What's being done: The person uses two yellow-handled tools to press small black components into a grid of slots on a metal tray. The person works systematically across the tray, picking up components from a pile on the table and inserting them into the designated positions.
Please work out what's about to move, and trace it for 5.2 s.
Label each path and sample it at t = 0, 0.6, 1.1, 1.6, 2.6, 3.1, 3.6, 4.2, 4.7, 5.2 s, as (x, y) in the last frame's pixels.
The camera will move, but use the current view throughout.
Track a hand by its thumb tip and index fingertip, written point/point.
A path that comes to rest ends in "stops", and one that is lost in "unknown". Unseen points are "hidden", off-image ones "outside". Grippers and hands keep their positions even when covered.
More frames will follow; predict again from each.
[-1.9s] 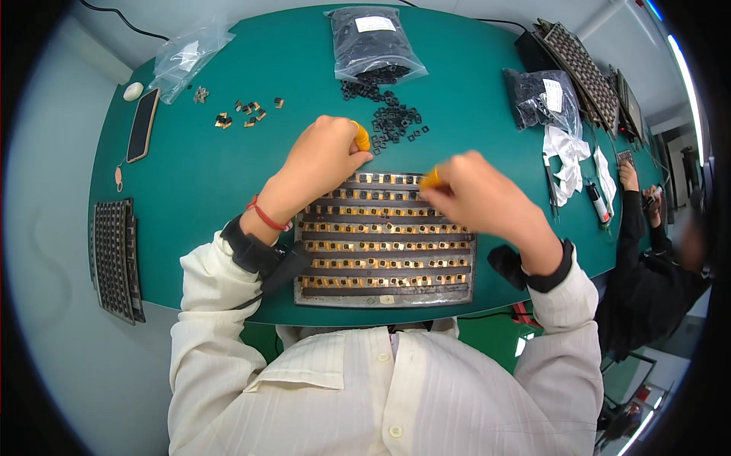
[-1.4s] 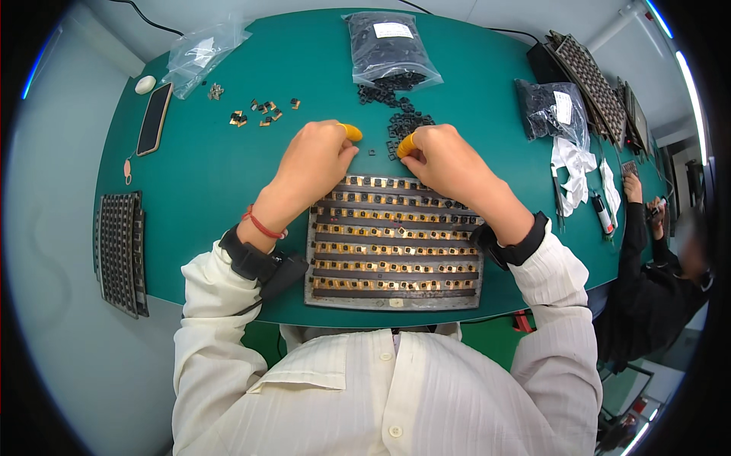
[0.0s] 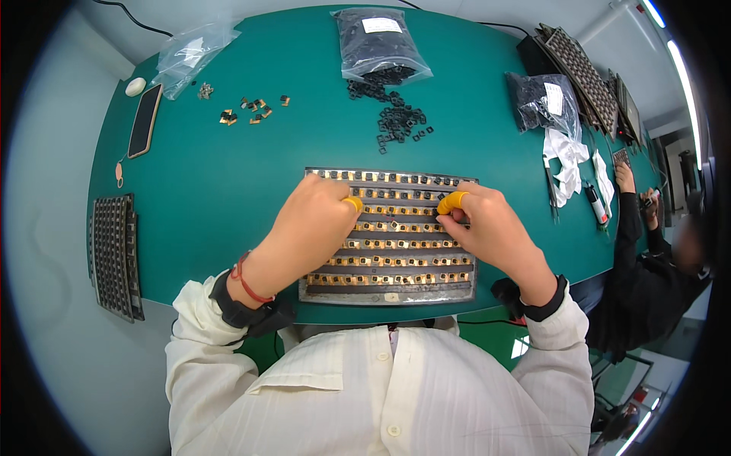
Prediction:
small black square frame: hidden hidden (383, 157) (370, 155) (372, 212) (371, 211) hidden hidden hidden hidden
small black square frame: hidden hidden (415, 145) (405, 150) (426, 199) (413, 212) hidden hidden hidden hidden
small black square frame: hidden hidden hidden hidden hidden hidden (384, 142) (374, 154) (377, 152) (382, 202)
small black square frame: hidden hidden hidden hidden hidden hidden hidden (411, 148) (413, 162) (415, 163)
left hand: (358, 218)/(348, 213) (371, 206)/(346, 205) (384, 160)/(371, 149) (364, 153)/(356, 142) (372, 215)/(365, 206) (371, 234)/(332, 233) (391, 144)/(377, 134) (362, 147)/(356, 138) (376, 154)/(366, 147) (377, 204)/(373, 195)
right hand: (445, 219)/(448, 211) (427, 236)/(447, 243) (423, 148)/(425, 141) (411, 152)/(414, 145) (433, 201)/(437, 195) (418, 219)/(430, 221) (416, 211)/(431, 211) (413, 153)/(422, 146) (427, 158)/(428, 150) (419, 164)/(423, 155)

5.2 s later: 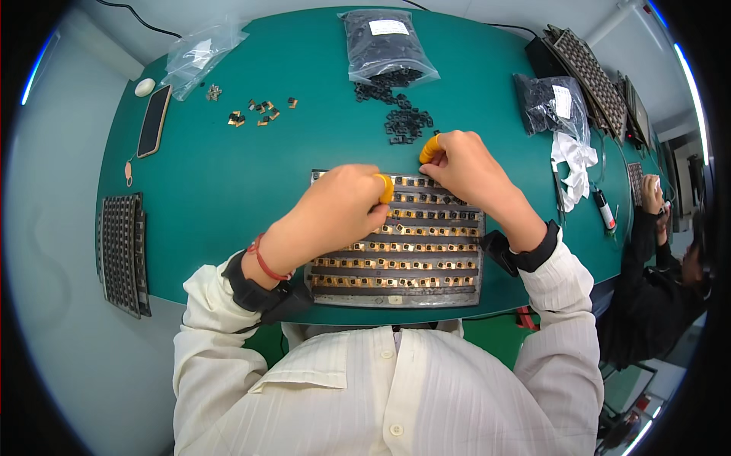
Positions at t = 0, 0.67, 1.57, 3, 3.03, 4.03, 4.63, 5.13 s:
small black square frame: (421, 165) (402, 213) hidden hidden hidden hidden hidden hidden
small black square frame: hidden hidden (373, 155) (391, 183) (395, 190) (397, 226) hidden hidden
small black square frame: hidden hidden (420, 145) (411, 156) (411, 156) (469, 230) (471, 217) hidden
small black square frame: hidden hidden hidden hidden hidden hidden (388, 139) (376, 155)
left hand: (383, 207)/(379, 198) (390, 238)/(359, 239) (371, 159)/(361, 153) (388, 184)/(380, 179) (393, 194)/(384, 188) (402, 235)/(368, 233) (386, 148)/(378, 131) (367, 153)/(365, 142)
right hand: (425, 166)/(429, 157) (410, 217)/(420, 213) (420, 154)/(429, 142) (416, 157)/(419, 150) (415, 157)/(418, 150) (476, 236)/(480, 230) (467, 246)/(489, 252) (438, 137)/(448, 129)

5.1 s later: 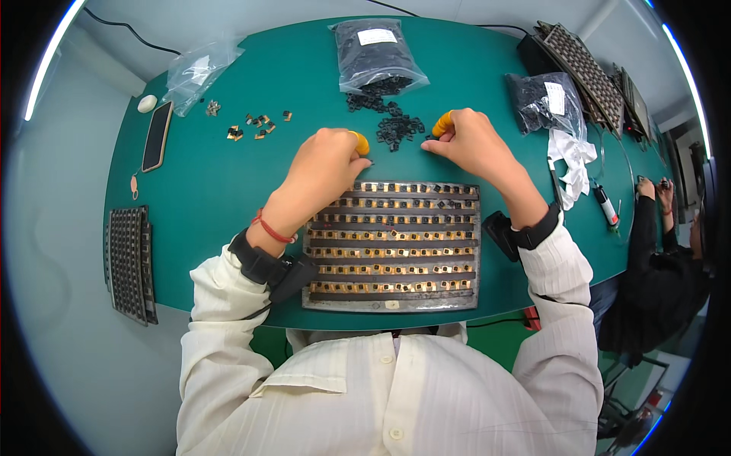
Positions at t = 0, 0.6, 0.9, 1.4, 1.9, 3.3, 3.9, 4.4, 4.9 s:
small black square frame: (370, 163) (374, 161) (368, 163) (303, 211) (317, 231) (314, 217) hidden hidden hidden
small black square frame: (429, 138) (425, 154) (428, 153) (430, 152) (432, 159) (458, 235) (456, 236) hidden hidden
left hand: (361, 161)/(359, 151) (370, 162)/(363, 154) (367, 165)/(361, 159) (297, 216)/(294, 208) (311, 239)/(309, 229) (308, 222)/(301, 211) (387, 155)/(381, 142) (367, 166)/(361, 144) (376, 162)/(372, 159)
right hand: (432, 143)/(442, 134) (451, 149)/(450, 139) (434, 156)/(437, 148) (434, 154)/(438, 145) (440, 161)/(439, 152) (455, 252)/(470, 257) (452, 250)/(471, 254) (402, 150)/(414, 141) (433, 150)/(437, 141)

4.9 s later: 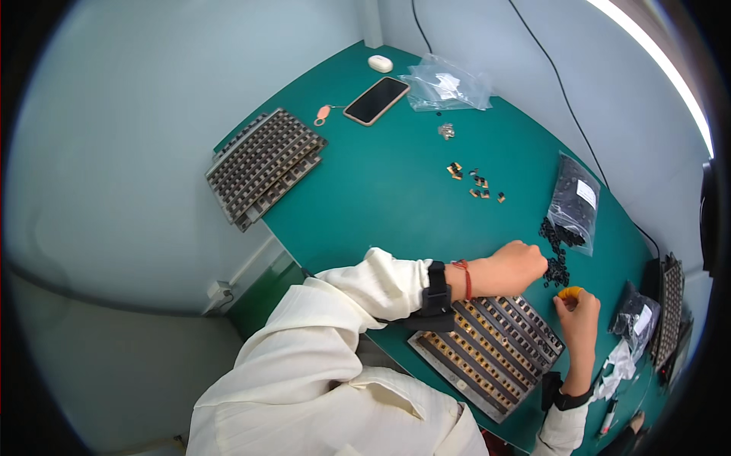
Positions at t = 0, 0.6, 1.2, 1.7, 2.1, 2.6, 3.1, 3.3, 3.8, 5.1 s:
small black square frame: hidden (523, 276) (523, 276) (526, 276) (511, 280) (463, 301) (465, 301) (464, 299) hidden hidden
small black square frame: hidden (545, 303) (539, 304) (545, 305) (547, 303) (559, 335) (529, 370) (526, 362) (523, 363) hidden
left hand: (523, 279)/(523, 274) (510, 270)/(521, 256) (506, 269)/(513, 255) (519, 278)/(521, 266) (506, 280)/(505, 272) (453, 304)/(457, 295) (455, 311)/(436, 297) (452, 313)/(425, 297) (530, 263)/(533, 244) (518, 273)/(516, 259)
right hand: (559, 300)/(564, 296) (574, 310)/(577, 299) (547, 310)/(553, 305) (551, 310)/(554, 306) (547, 305)/(552, 301) (557, 342)/(564, 336) (527, 377)/(534, 373) (525, 366)/(530, 366) (515, 374)/(522, 383) (568, 311)/(570, 303)

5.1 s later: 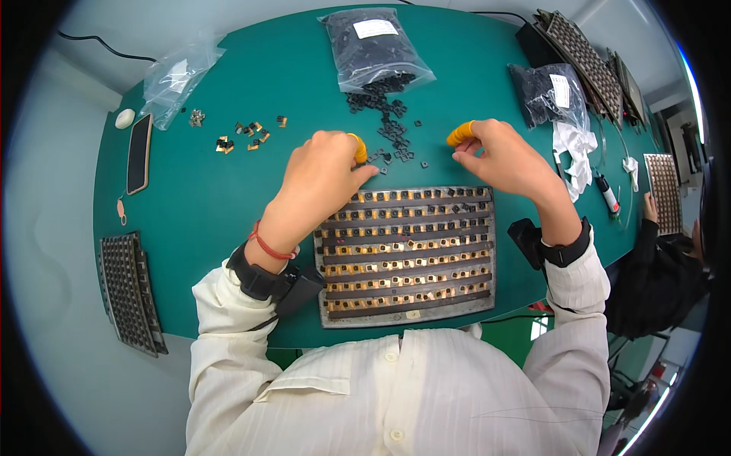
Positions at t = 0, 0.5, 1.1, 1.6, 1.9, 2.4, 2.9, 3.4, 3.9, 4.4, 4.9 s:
small black square frame: (383, 171) (368, 164) (348, 246) (344, 248) hidden hidden hidden hidden hidden hidden hidden
small black square frame: (424, 164) (421, 161) (458, 206) (451, 240) (456, 240) hidden hidden hidden hidden hidden hidden
small black square frame: hidden hidden hidden hidden hidden (351, 163) (349, 167) (347, 166) (346, 218) (364, 246) (359, 248)
small black square frame: hidden hidden hidden hidden hidden hidden (384, 168) (454, 234) (438, 241) stops
left hand: (366, 169)/(352, 158) (365, 167)/(356, 158) (345, 249)/(340, 240) (355, 274)/(318, 281) (347, 203)/(331, 188) (345, 169)/(334, 162) (344, 173)/(337, 159) (342, 167)/(334, 157) (342, 223)/(336, 214) (364, 264)/(345, 258) (367, 275)/(334, 281)
right hand: (460, 153)/(457, 141) (425, 163)/(426, 154) (463, 210)/(465, 199) (457, 243)/(462, 235) (450, 261)/(470, 260) (424, 179)/(429, 170) (391, 166)/(394, 161) (462, 235)/(465, 228) (444, 249)/(456, 249) (439, 263)/(461, 271) (442, 264)/(465, 274)

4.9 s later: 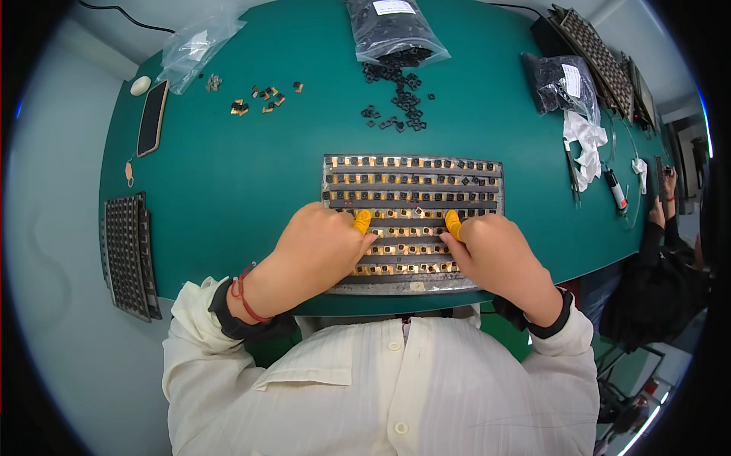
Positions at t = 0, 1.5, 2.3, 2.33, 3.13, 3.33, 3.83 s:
small black square frame: hidden (353, 128) (367, 129) (368, 129) (380, 214) (377, 214) hidden
small black square frame: hidden (401, 129) (400, 133) (400, 134) (448, 194) (449, 217) (439, 216)
left hand: (373, 243)/(338, 247) (348, 131)/(344, 119) (368, 130)/(354, 125) (367, 130)/(354, 125) (377, 223)/(365, 218) (383, 241)/(356, 245) (380, 214)/(354, 207)
right hand: (448, 238)/(471, 251) (408, 132)/(414, 125) (406, 137)/(408, 129) (405, 136)/(408, 129) (454, 194)/(461, 189) (455, 220)/(461, 215) (433, 241)/(448, 246)

